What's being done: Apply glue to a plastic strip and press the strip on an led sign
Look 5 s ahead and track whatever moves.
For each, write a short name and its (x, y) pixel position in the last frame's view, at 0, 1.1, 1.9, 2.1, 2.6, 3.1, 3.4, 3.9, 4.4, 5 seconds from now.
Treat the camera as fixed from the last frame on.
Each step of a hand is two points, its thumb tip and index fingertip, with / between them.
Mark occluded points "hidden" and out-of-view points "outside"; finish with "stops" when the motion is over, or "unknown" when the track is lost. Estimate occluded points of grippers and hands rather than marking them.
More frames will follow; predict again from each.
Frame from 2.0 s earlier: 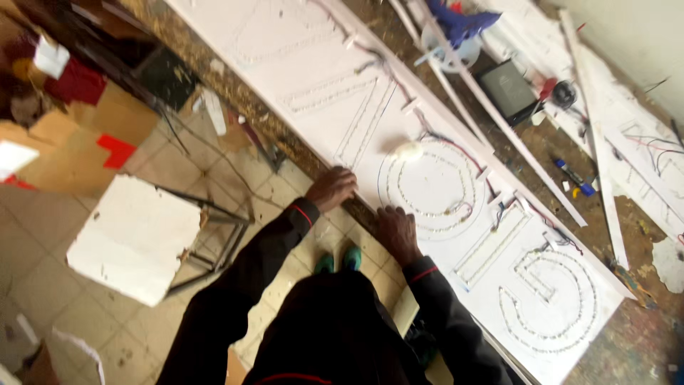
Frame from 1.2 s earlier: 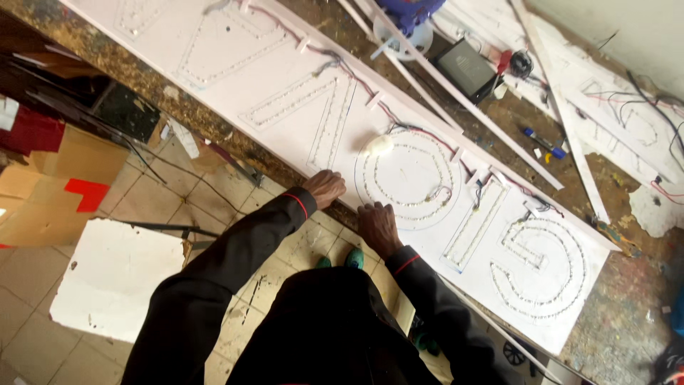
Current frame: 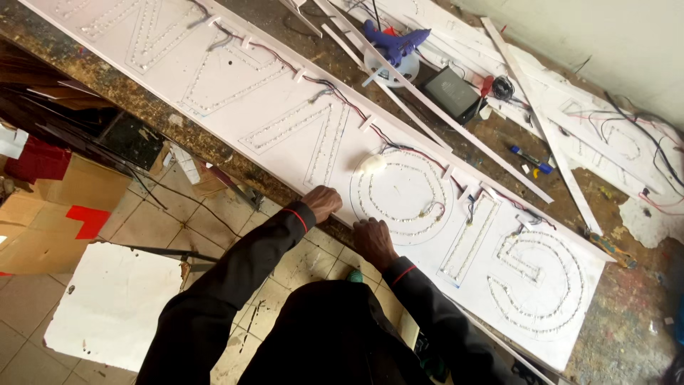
long white plastic strip: (346, 224) (338, 212) (335, 213) (337, 211) (336, 208) (344, 222) (346, 221) (349, 222) (352, 226) (359, 229)
left hand: (331, 205)/(328, 211) (334, 206)/(330, 210) (324, 207)/(325, 209) (330, 207)/(327, 212) (335, 205)/(330, 210) (333, 212)/(330, 212) (331, 211)/(330, 210) (330, 214)/(330, 214) (330, 214)/(330, 212) (386, 243)/(373, 246)
right hand: (357, 238)/(361, 238) (345, 224)/(341, 222) (348, 226)/(342, 224) (348, 227)/(342, 223) (343, 224)/(340, 218) (384, 253)/(385, 251) (389, 255)/(388, 257) (390, 253)/(392, 255) stops

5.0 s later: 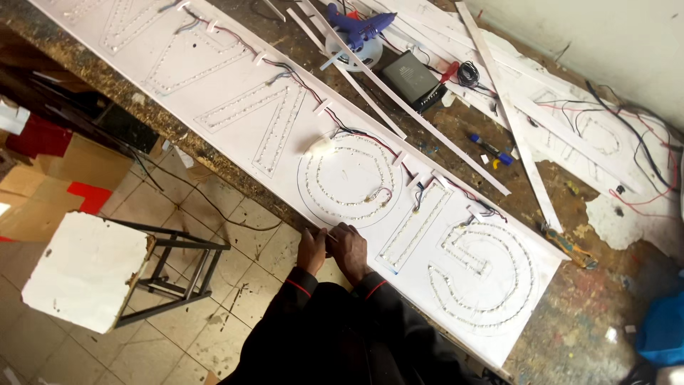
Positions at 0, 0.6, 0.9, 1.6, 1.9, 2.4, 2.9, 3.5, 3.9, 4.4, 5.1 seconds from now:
small white glue bottle: (320, 148) (320, 148) (320, 148) (300, 139) (309, 178) (300, 175) (300, 176) (315, 191) (341, 211) (359, 226) (366, 230)
left hand: (324, 227)/(317, 230) (320, 227)/(315, 230) (314, 214)/(309, 218) (316, 218)/(311, 225) (315, 221)/(312, 228) (316, 225)/(310, 227) (312, 222)/(305, 223) (319, 225)/(320, 232) (316, 223)/(317, 230) stops
right hand: (326, 237)/(331, 240) (331, 253)/(339, 251) (325, 239)/(331, 236) (306, 148)/(300, 134) (300, 183)/(310, 178) (290, 176)/(300, 177) (291, 177)/(299, 178) (306, 191)/(314, 193) (331, 213)/(338, 213) (350, 225)/(355, 222) (356, 228)/(362, 227)

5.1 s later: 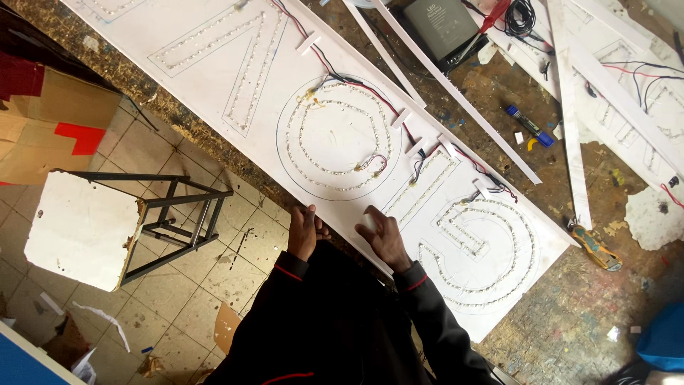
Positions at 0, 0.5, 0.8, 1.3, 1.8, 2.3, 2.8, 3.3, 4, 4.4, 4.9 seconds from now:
small white glue bottle: (368, 222) (312, 178) (357, 169) stops
left hand: (311, 206)/(312, 210) (310, 206)/(313, 212) (311, 206)/(311, 210) (310, 202)/(310, 205) (316, 199)/(316, 204) (314, 202)/(313, 206) (320, 206)/(316, 204) (323, 205)/(315, 205) (320, 202)/(315, 204) (327, 208)/(330, 207) (325, 207)/(320, 211)
right hand: (356, 226)/(363, 222) (300, 180)/(308, 175) (347, 167)/(356, 166) (338, 251)/(349, 235) (345, 249)/(353, 247) (343, 245)/(349, 246) (345, 243)/(350, 245) (345, 245)/(350, 247) (323, 219)/(326, 223) stops

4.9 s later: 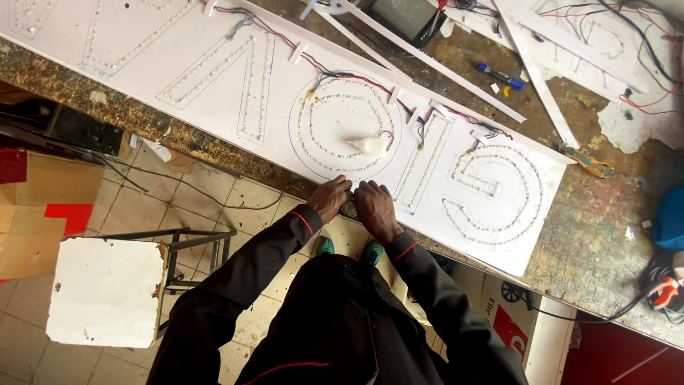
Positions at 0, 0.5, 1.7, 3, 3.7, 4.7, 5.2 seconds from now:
small white glue bottle: (371, 147) (371, 147) (371, 147) (374, 146) (393, 194) (420, 200) (365, 179)
long white plastic strip: (315, 183) (316, 184) (319, 184) (328, 193) (325, 195) (322, 193) (312, 197)
left hand: (351, 192)/(347, 198) (349, 192)/(347, 197) (384, 213)/(381, 214) (393, 221)/(382, 225) (394, 224)/(390, 224) (397, 221)/(392, 228) (388, 227)/(376, 224)
right hand: (354, 203)/(359, 202) (377, 213)/(379, 214) (405, 227)/(410, 227) (377, 155)/(389, 135) (391, 192)/(395, 191) (412, 201)/(416, 201) (359, 179)/(364, 175)

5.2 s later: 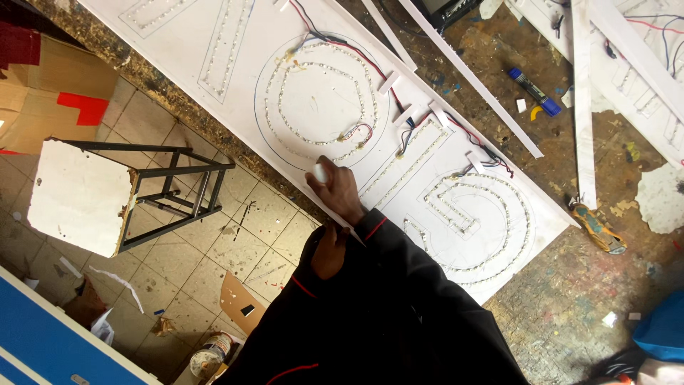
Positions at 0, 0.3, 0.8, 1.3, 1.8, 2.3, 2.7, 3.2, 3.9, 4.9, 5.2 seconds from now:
small white glue bottle: (320, 173) (359, 203) (376, 216) (403, 241) (410, 251) (416, 254) (438, 225) (445, 212) stops
left hand: (343, 225)/(337, 216) (346, 226)/(337, 220) (347, 228)/(349, 232) (347, 229)/(350, 230) (346, 228)/(350, 229) (346, 228)/(350, 230) (345, 224)/(349, 225) (348, 223)/(346, 218) (348, 221)/(351, 222) (396, 256)/(396, 257) (394, 251)/(393, 254)
right hand: (306, 175)/(317, 171) (347, 205)/(354, 200) (364, 221)/(372, 217) (390, 242)/(396, 243) (396, 251)/(402, 251) (403, 255)/(410, 255) (451, 220)/(440, 226) (399, 288)/(410, 269) (403, 281)/(406, 283) stops

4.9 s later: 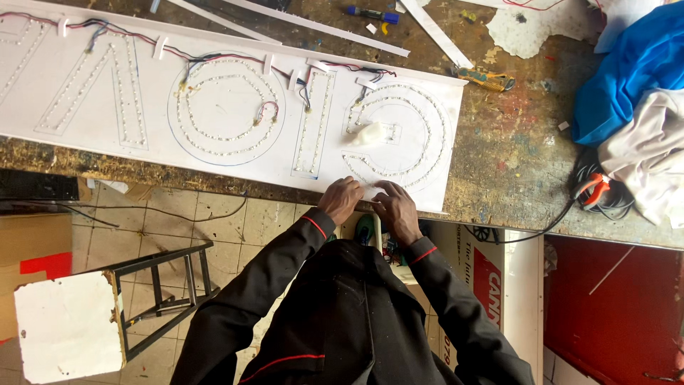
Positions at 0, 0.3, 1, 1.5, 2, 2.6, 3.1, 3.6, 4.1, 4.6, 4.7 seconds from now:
small white glue bottle: (370, 135) (370, 135) (370, 135) (370, 135) (370, 135) (370, 135) (370, 135) (370, 135) (370, 135) (389, 150) (407, 165)
long white plastic strip: (216, 174) (215, 173) (220, 174) (219, 176) (216, 174) (215, 175) (217, 173) (223, 170) (224, 169) (228, 165) (228, 164)
left hand: (359, 196)/(359, 197) (357, 196)/(357, 198) (358, 196)/(357, 199) (337, 197)/(338, 197) (320, 194)/(321, 194) (332, 201)/(334, 199) (351, 198)/(351, 200) (372, 205)/(367, 205) (383, 198)/(389, 205) (386, 200)/(387, 210) (386, 199)/(385, 210)
right hand: (372, 204)/(375, 203) (372, 203)/(376, 203) (363, 202)/(369, 201) (363, 202)/(369, 202) (362, 204)/(368, 202) (362, 204)/(370, 203) (373, 206)/(376, 199) (399, 210)/(402, 205) (386, 157)/(387, 141) (391, 156)/(389, 141) (404, 168)/(404, 156)

